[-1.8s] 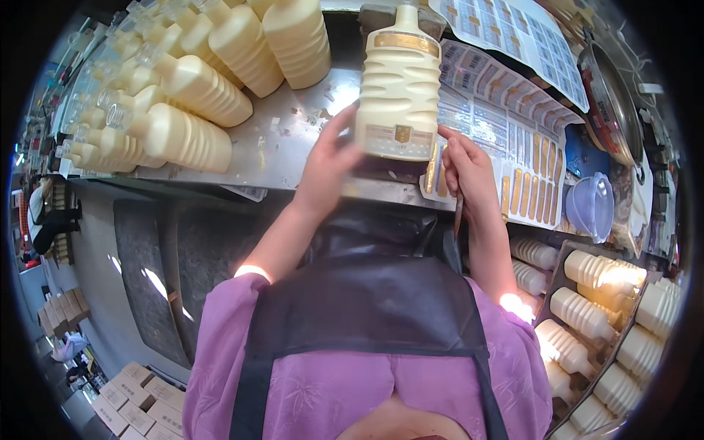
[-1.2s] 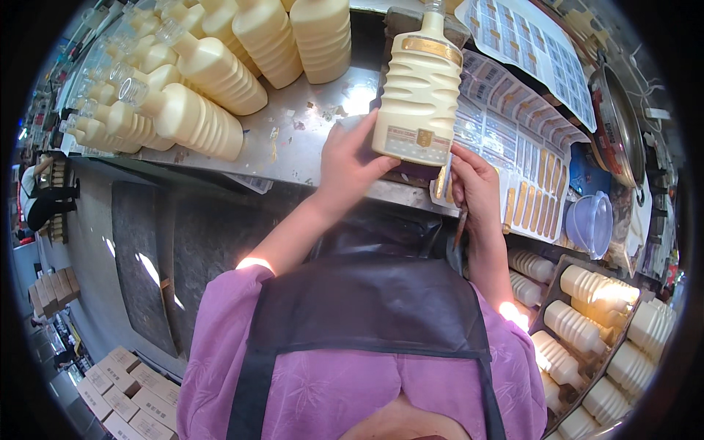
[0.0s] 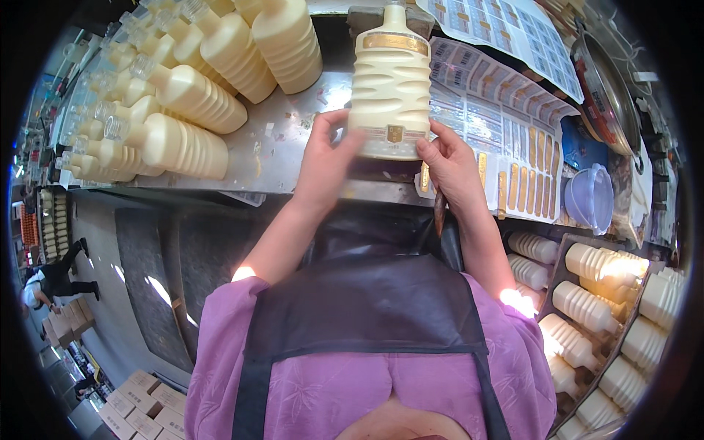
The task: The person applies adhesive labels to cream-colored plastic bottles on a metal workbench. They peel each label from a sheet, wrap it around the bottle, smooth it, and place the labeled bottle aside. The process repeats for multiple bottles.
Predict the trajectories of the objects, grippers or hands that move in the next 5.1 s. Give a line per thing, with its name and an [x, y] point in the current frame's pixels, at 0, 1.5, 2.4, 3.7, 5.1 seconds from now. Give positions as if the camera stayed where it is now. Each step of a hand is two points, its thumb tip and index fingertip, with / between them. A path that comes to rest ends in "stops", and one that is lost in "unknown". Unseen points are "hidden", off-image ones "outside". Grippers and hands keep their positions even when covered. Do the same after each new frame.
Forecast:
flat brown scraper: [440, 211] [406, 151] [436, 139] [424, 199] [437, 141]
left hand: [362, 131]/[352, 113] [365, 130]/[354, 111] [379, 156]/[349, 108] [395, 137]/[344, 90] [361, 129]/[345, 103]
right hand: [415, 141]/[419, 123] [406, 146]/[421, 128] [438, 150]/[445, 138] [412, 134]/[404, 126] [443, 126]/[437, 119]

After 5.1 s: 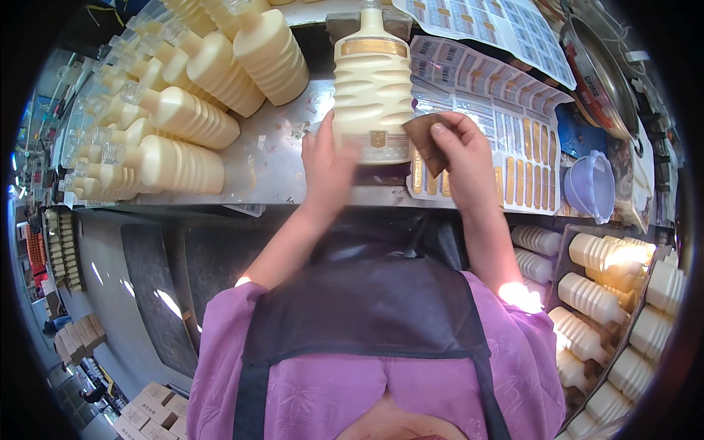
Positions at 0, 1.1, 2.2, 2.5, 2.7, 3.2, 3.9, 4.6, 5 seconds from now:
flat brown scraper: [427, 142] [377, 167] [421, 156] [421, 150] [427, 143] [407, 164] [487, 221] [488, 197] [486, 200]
left hand: [349, 136]/[333, 110] [373, 160]/[347, 116] [370, 166]/[348, 119] [363, 155]/[354, 127] [359, 157]/[352, 130] [362, 151]/[339, 108] [360, 155]/[373, 117] [455, 181]/[464, 155] [458, 170]/[460, 142]
right hand: [432, 126]/[425, 120] [387, 183]/[380, 171] [430, 151]/[437, 133] [429, 143]/[435, 127] [428, 141]/[441, 124] [417, 141]/[409, 123] [494, 180]/[493, 177] [493, 158]/[491, 152] [488, 165]/[485, 150]

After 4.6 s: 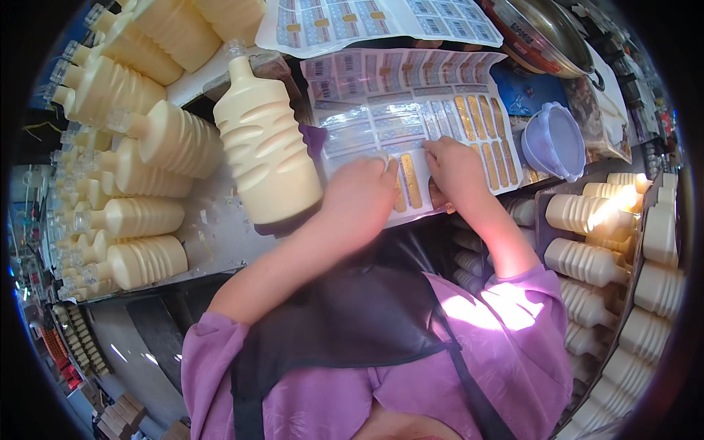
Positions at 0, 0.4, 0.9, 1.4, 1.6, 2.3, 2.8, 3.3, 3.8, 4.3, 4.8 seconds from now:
flat brown scraper: [437, 195] [435, 198] [431, 186] [448, 194] [407, 178] [322, 135] [323, 133] [333, 122] [327, 138] [323, 137] [321, 139]
silver strip label: [403, 144] [403, 144] [401, 146] [395, 158] [328, 139] [253, 107] stops
left hand: [390, 195]/[392, 166] [394, 181]/[388, 149] [386, 165]/[386, 141] [385, 166]/[368, 163] [300, 148]/[282, 153] [225, 110]/[229, 109] [229, 109]/[234, 100] [222, 112]/[232, 101] [222, 110]/[235, 99] [228, 107]/[238, 99] [226, 109]/[241, 98]
right hand: [430, 153]/[428, 146] [428, 161]/[420, 146] [415, 148]/[416, 143] [414, 157]/[409, 148] [358, 135]/[361, 132] [280, 90]/[288, 92] [282, 88]/[290, 94] [298, 79]/[299, 79] [285, 83]/[285, 85] [281, 85]/[284, 87] [276, 89]/[285, 88]

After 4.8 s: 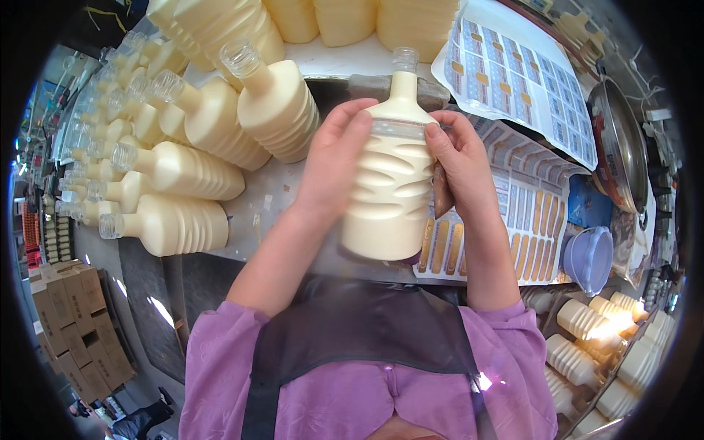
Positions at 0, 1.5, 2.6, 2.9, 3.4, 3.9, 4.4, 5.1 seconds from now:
flat brown scraper: [441, 191] [438, 219] [440, 194] [438, 194] [450, 193] [441, 209] [454, 194] [451, 183]
left hand: [362, 111]/[377, 105] [382, 159]/[378, 125] [365, 117]/[369, 106] [362, 115]/[368, 106] [349, 117]/[365, 107] [343, 122]/[358, 107] [340, 122]/[363, 104] [376, 121]/[378, 107]
right hand: [425, 122]/[423, 120] [432, 153]/[417, 126] [425, 127]/[415, 113] [427, 124]/[416, 111] [443, 127]/[423, 114] [435, 144]/[420, 121] [440, 145]/[420, 124] [438, 126]/[424, 116]

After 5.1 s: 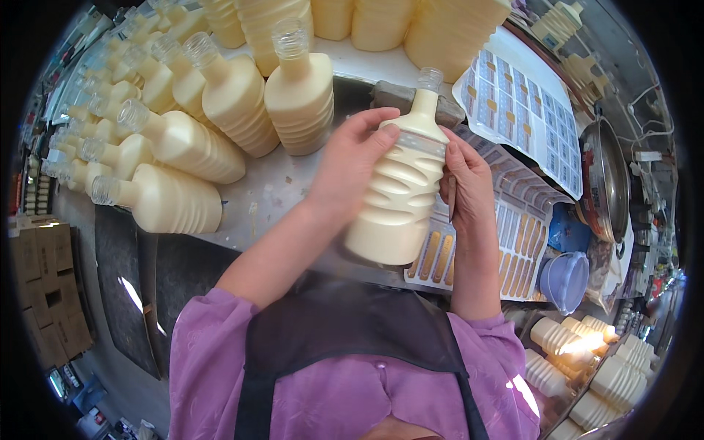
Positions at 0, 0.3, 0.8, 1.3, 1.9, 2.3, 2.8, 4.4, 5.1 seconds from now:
flat brown scraper: [451, 196] [451, 196] [454, 202] [443, 206] [455, 192] [428, 135] [480, 160] [453, 119] [454, 125]
silver strip label: [418, 143] [417, 142] [413, 145] [410, 144] [413, 142] [400, 138] [417, 144] stops
left hand: [394, 128]/[395, 115] [388, 124]/[394, 114] [375, 123]/[387, 111] [380, 127]/[383, 113] [378, 121]/[389, 113] [388, 128]/[393, 114] [382, 121]/[396, 113] [400, 130]/[397, 119] [403, 199]/[390, 129]
right hand: [448, 142]/[434, 130] [452, 138]/[433, 128] [452, 147]/[434, 130] [444, 144]/[429, 130] [471, 141]/[451, 131] [433, 141]/[440, 114] [464, 156]/[476, 139] [458, 120]/[473, 93] [458, 126]/[474, 101]

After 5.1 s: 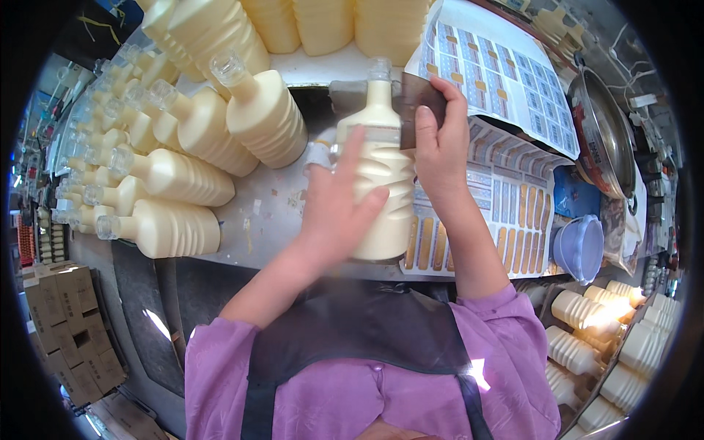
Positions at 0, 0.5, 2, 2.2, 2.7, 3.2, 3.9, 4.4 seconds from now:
flat brown scraper: [418, 108] [397, 103] [522, 170] [525, 168] [521, 186] [486, 222] [417, 281] [405, 273]
silver strip label: [376, 134] [369, 132] [375, 125] stops
barcode label: hidden hidden hidden hidden [507, 145] [373, 224] stops
left hand: [379, 192]/[351, 126] [384, 195]/[335, 133] [362, 231]/[325, 175] [363, 239]/[323, 183] [365, 242]/[329, 185] [359, 216]/[332, 173] [360, 217]/[330, 176] [369, 222]/[331, 174]
right hand: [422, 108]/[434, 79] [404, 98]/[413, 68] [532, 139]/[535, 134] [536, 133]/[536, 121] [518, 144]/[514, 140] [412, 251]/[383, 236] [408, 238]/[414, 206] [387, 229]/[413, 186]

